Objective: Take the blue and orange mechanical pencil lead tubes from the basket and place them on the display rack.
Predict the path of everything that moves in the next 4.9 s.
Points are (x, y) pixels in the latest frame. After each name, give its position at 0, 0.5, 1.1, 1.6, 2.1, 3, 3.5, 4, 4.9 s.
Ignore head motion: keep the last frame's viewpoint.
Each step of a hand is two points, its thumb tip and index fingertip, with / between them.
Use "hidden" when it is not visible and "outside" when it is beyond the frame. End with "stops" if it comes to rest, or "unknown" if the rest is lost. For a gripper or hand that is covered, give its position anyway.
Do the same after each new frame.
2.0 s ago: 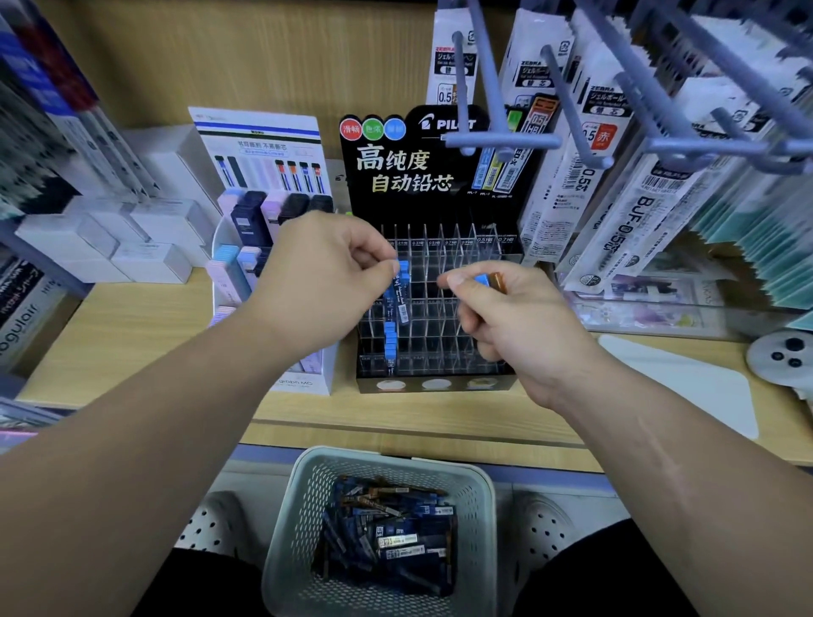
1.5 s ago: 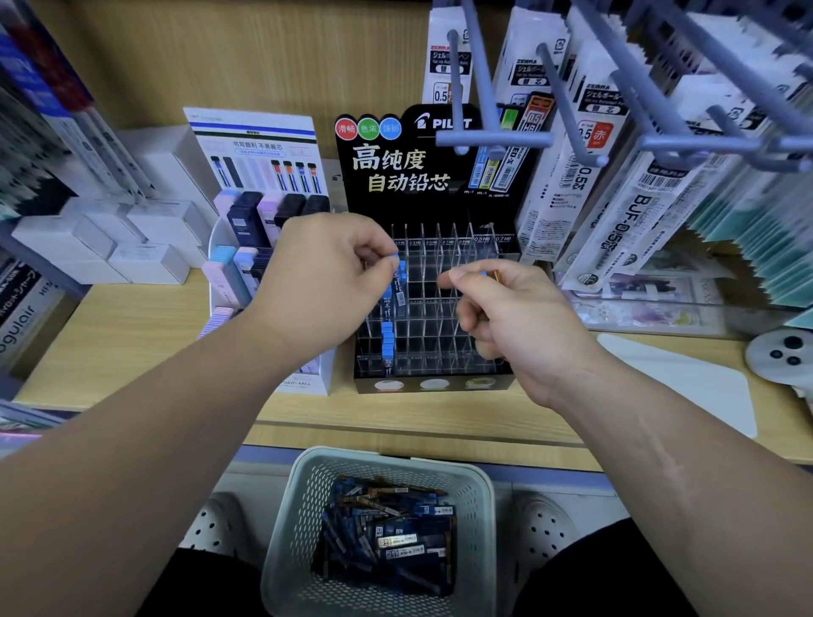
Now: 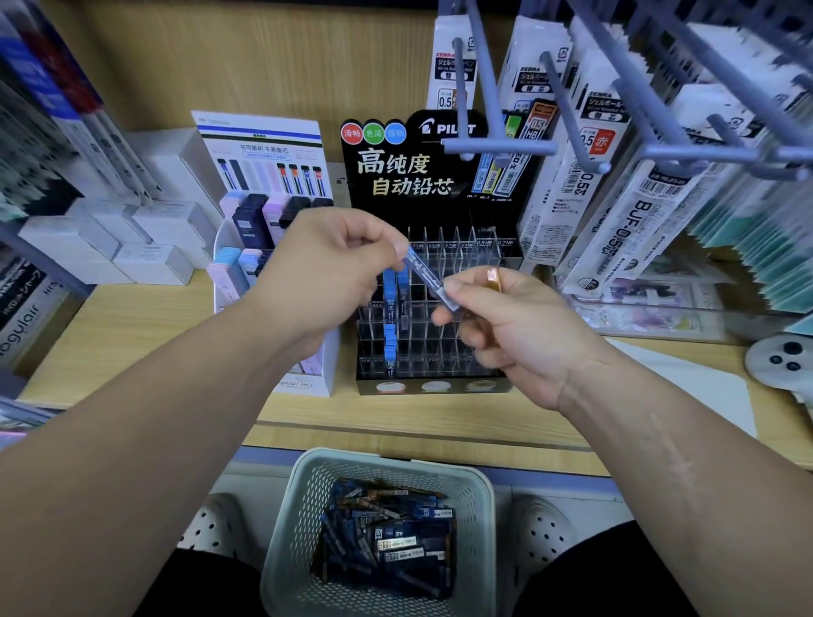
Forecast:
blue lead tube: (431, 280) (401, 290) (398, 284) hidden hidden hidden hidden hidden hidden
orange lead tube: (493, 280) (495, 292) (497, 306) (467, 284) (398, 251) (367, 280) (369, 286) (368, 286) (426, 241)
left hand: (397, 244)/(406, 252) (393, 258)/(398, 267) (408, 281)/(405, 280) (444, 309)/(448, 335) (346, 239)/(348, 238) (351, 254)/(357, 254) (360, 284)/(356, 282) (361, 293)/(348, 289) (277, 527)/(280, 524)
right hand: (445, 286)/(442, 292) (468, 258)/(450, 291) (492, 263)/(466, 281) (483, 231)/(461, 240) (422, 258)/(418, 278) (446, 256)/(434, 280) (445, 257)/(431, 284) (434, 299)/(429, 320) (389, 523)/(405, 476)

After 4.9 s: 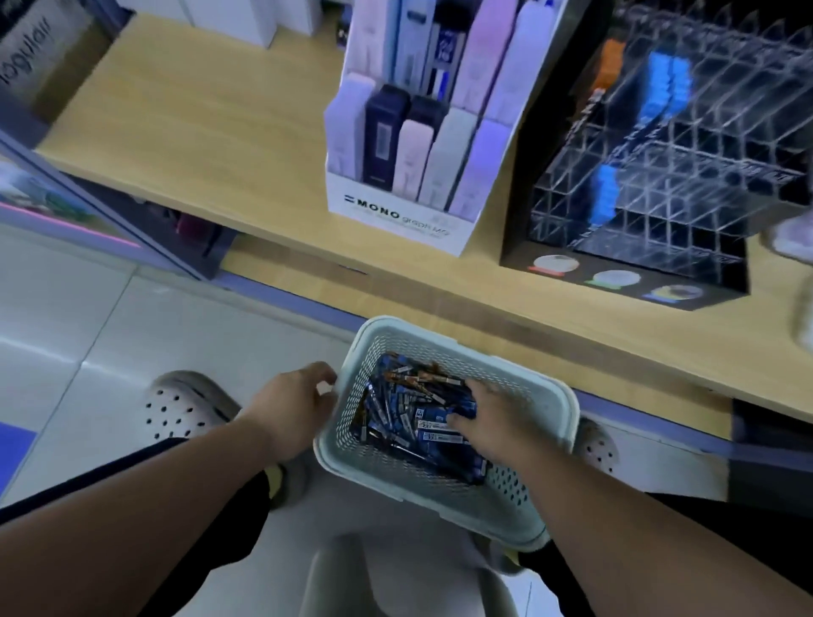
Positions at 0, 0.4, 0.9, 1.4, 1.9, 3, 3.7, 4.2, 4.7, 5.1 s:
bunch of blue and orange lead tubes: hidden hidden hidden (402, 384) (402, 381) (387, 391) (427, 399) (463, 401) (765, 425) (804, 305)
blue lead tube: hidden hidden hidden hidden hidden hidden hidden hidden (703, 429) (737, 308)
left hand: (335, 386)/(337, 384) (335, 393)/(348, 376) (332, 396)/(350, 379) (334, 395)/(352, 377) (335, 395)/(353, 377) (334, 396)/(353, 379) (336, 393)/(350, 382) (430, 384)/(434, 396) (711, 405)/(692, 434) (728, 282)/(757, 302)
right hand: (447, 410)/(467, 369) (421, 398)/(449, 368) (371, 412)/(419, 383) (364, 403)/(419, 385) (361, 400)/(395, 404) (361, 403)/(367, 399) (409, 407)/(409, 406) (435, 414)/(424, 406) (687, 469)/(680, 459) (733, 323)/(707, 312)

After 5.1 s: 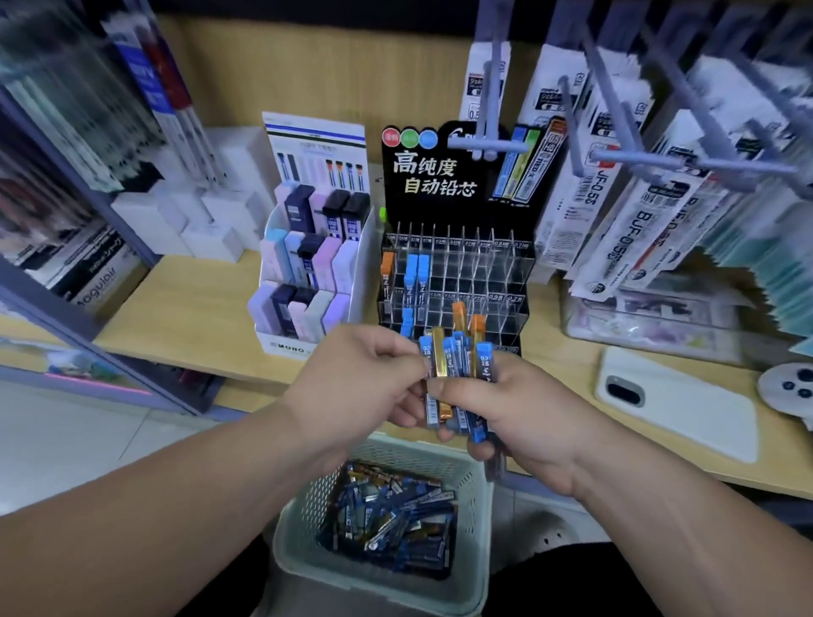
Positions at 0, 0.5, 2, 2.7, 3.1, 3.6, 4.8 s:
bunch of blue and orange lead tubes: (462, 373) (458, 321) (494, 330) (467, 338) (505, 319) (569, 326) (552, 357)
blue lead tube: (429, 379) (418, 322) (416, 280) hidden hidden hidden hidden
orange-capped clear lead tube: hidden hidden hidden (425, 340) (442, 339) (429, 353) (512, 207)
orange lead tube: (441, 371) (438, 315) (470, 318) (442, 330) (484, 304) hidden (534, 355)
left hand: (424, 366)/(433, 375) (409, 312)/(416, 313) (420, 283)/(421, 272) (416, 300)/(420, 300) (410, 350)/(417, 329) (428, 363)/(451, 312) (512, 191)/(516, 183)
right hand: (424, 387)/(422, 383) (425, 327)/(422, 329) (456, 328)/(461, 328) (428, 346)/(423, 344) (467, 311)/(470, 313) (535, 320)/(540, 322) (525, 361)/(526, 360)

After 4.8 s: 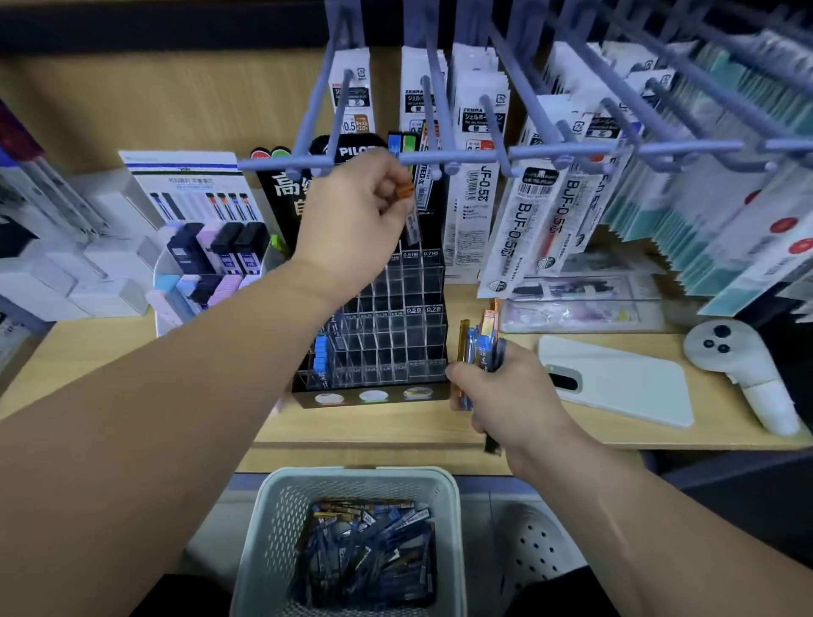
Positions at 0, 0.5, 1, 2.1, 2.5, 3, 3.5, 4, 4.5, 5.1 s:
bunch of blue and orange lead tubes: (480, 359) (478, 349) (444, 364) (373, 327) (353, 345) (370, 347) (379, 351) (345, 380) (339, 391) (353, 389)
orange-capped clear lead tube: (409, 214) (411, 235) stops
orange lead tube: (462, 360) (457, 349) (418, 365) (302, 351) (295, 418) (251, 306) (281, 312) hidden hidden hidden
orange lead tube: hidden hidden hidden hidden hidden (369, 296) (379, 292) (330, 318) (321, 340) (262, 303)
orange lead tube: hidden hidden hidden hidden hidden (372, 325) (381, 323) (344, 354) (331, 374) (345, 363)
left hand: (405, 197)/(407, 188) (404, 228)/(408, 218) (412, 305)/(407, 324) (264, 370)/(257, 357) (306, 377)/(321, 354) (242, 287)/(237, 277) (273, 294)/(278, 287) (291, 274)/(300, 274) (325, 310)/(317, 323) (240, 266)/(234, 257)
right hand: (454, 368)/(456, 366) (447, 359)/(454, 356) (402, 381)/(411, 371) (322, 341)/(339, 316) (305, 363)/(315, 341) (326, 367)/(336, 345) (335, 370)/(343, 347) (310, 424)/(315, 394) (306, 432)/(311, 407) (321, 423)/(322, 401)

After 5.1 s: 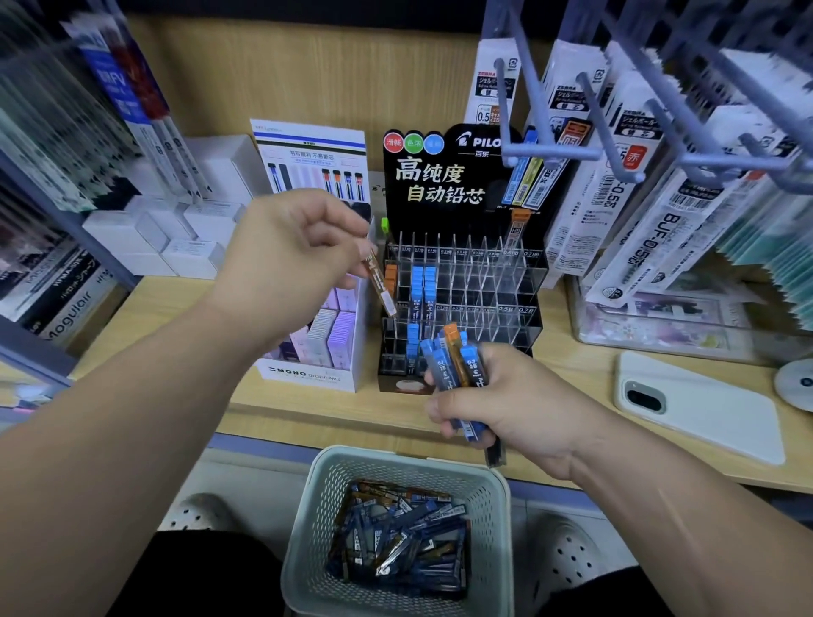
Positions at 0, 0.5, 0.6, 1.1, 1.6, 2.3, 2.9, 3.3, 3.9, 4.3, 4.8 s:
bunch of blue and orange lead tubes: (460, 382) (467, 383) (468, 381) (469, 378) (462, 380) (461, 377) (473, 376) (477, 375) stops
orange lead tube: (456, 355) (465, 355) (468, 353) (468, 349) (458, 359) (384, 314) (390, 329) (387, 342) (394, 339) (394, 352) (392, 368)
left hand: (362, 246)/(363, 237) (380, 276)/(387, 277) (382, 278)/(388, 279) (399, 276)/(396, 265) (454, 325)/(455, 324) (393, 286)/(367, 288) (406, 318)/(381, 317) (395, 331)/(371, 327) (400, 301)/(388, 290) (379, 311)/(380, 304) (401, 364)/(400, 364)
right hand: (425, 410)/(427, 389) (430, 412)/(432, 386) (432, 408)/(434, 384) (433, 406)/(436, 381) (423, 405)/(430, 381) (423, 396)/(432, 372) (435, 397)/(442, 373) (439, 395)/(444, 371) (439, 392)/(443, 371) stops

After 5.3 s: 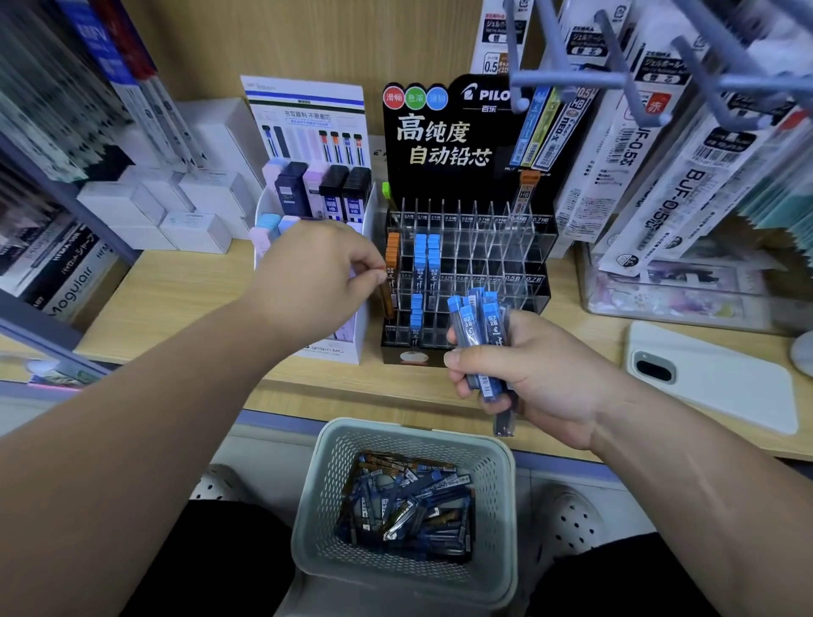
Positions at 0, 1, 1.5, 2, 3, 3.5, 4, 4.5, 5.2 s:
bunch of blue and orange lead tubes: (481, 343) (485, 342) (494, 339) (491, 337) (485, 337) (501, 326) (503, 314) (520, 317) (534, 318)
orange lead tube: (385, 294) (389, 296) (392, 299) (392, 299) hidden hidden (391, 324) (391, 324) hidden
blue lead tube: hidden hidden hidden (470, 319) (462, 316) (446, 296) (446, 280) (430, 283) (428, 310)
left hand: (381, 267)/(380, 271) (393, 273)/(377, 276) (399, 279)/(390, 279) (392, 277)/(396, 276) (452, 276)/(450, 285) (431, 268)/(429, 271) (429, 254)/(433, 245) (410, 255)/(414, 243) (423, 293)/(424, 298)
right hand: (444, 364)/(447, 340) (447, 359)/(450, 336) (454, 358)/(459, 335) (453, 358)/(458, 335) (443, 356)/(448, 335) (459, 321)/(457, 322) (456, 314)/(465, 301) (475, 308)/(485, 302) (490, 314)/(498, 306)

